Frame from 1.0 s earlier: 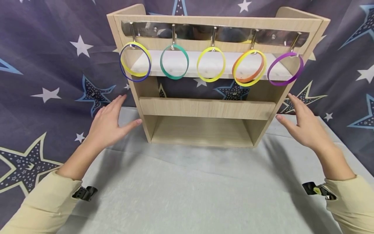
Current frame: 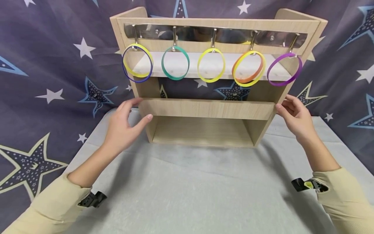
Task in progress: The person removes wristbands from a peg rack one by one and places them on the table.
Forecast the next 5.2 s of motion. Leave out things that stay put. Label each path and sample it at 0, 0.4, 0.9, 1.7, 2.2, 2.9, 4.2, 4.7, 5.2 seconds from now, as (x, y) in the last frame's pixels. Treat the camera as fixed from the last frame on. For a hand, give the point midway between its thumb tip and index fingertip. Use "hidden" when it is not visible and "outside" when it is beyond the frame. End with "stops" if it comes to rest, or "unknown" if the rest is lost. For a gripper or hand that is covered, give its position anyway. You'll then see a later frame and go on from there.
purple wristband: (285, 70) (285, 70) (285, 70) (285, 70) (285, 70) (285, 70) (286, 71) (289, 69) (296, 69)
left hand: (143, 107) (160, 110) (184, 113) (212, 111) (223, 112) (244, 102) (273, 85) (278, 82) (284, 82)

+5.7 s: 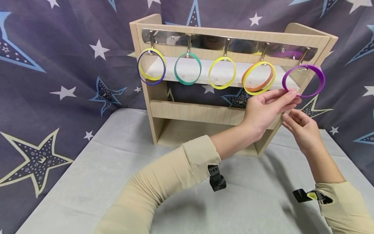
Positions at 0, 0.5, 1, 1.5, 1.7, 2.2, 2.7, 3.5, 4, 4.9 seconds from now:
purple wristband: (304, 81) (313, 81) (305, 96) (287, 111) (280, 121) (272, 136) (263, 143) (259, 146) (257, 152) (254, 166)
left hand: (290, 92) (293, 89) (285, 97) (271, 108) (267, 113) (259, 128) (251, 136) (248, 140) (246, 146) (244, 161)

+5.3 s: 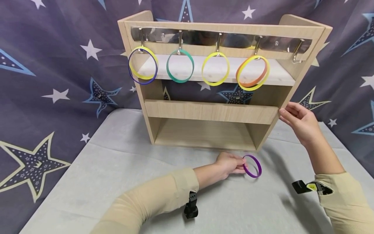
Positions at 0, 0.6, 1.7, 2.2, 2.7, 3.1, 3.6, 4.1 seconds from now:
left hand: (242, 161) (244, 163) (245, 164) (241, 164) (239, 164) (232, 160) (223, 154) (221, 145)

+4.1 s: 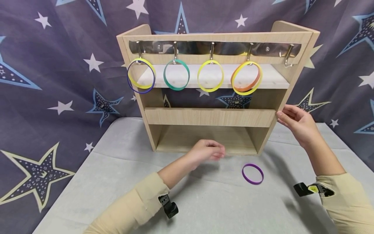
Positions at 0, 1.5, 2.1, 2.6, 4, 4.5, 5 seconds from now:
yellow wristband: (247, 78) (247, 78) (247, 78) (247, 78) (248, 77) (251, 76) (253, 88)
left hand: (220, 149) (228, 124) (233, 113) (237, 105) (236, 90) (236, 87) (235, 92)

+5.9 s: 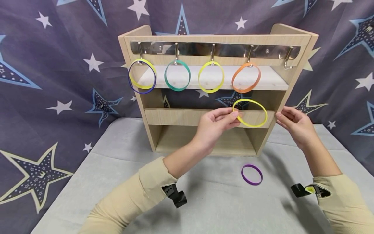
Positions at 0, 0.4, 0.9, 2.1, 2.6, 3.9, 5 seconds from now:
yellow wristband: (250, 113) (248, 119) (244, 127) (237, 151) (236, 156) (234, 173) (232, 175)
left hand: (233, 112) (232, 118) (229, 124) (225, 146) (223, 151) (222, 170) (219, 171)

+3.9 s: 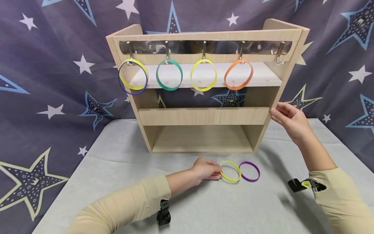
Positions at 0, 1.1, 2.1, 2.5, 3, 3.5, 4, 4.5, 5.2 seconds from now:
left hand: (218, 168) (215, 169) (211, 155) (211, 144) (215, 122) (224, 102) (230, 90) (231, 86) (231, 86)

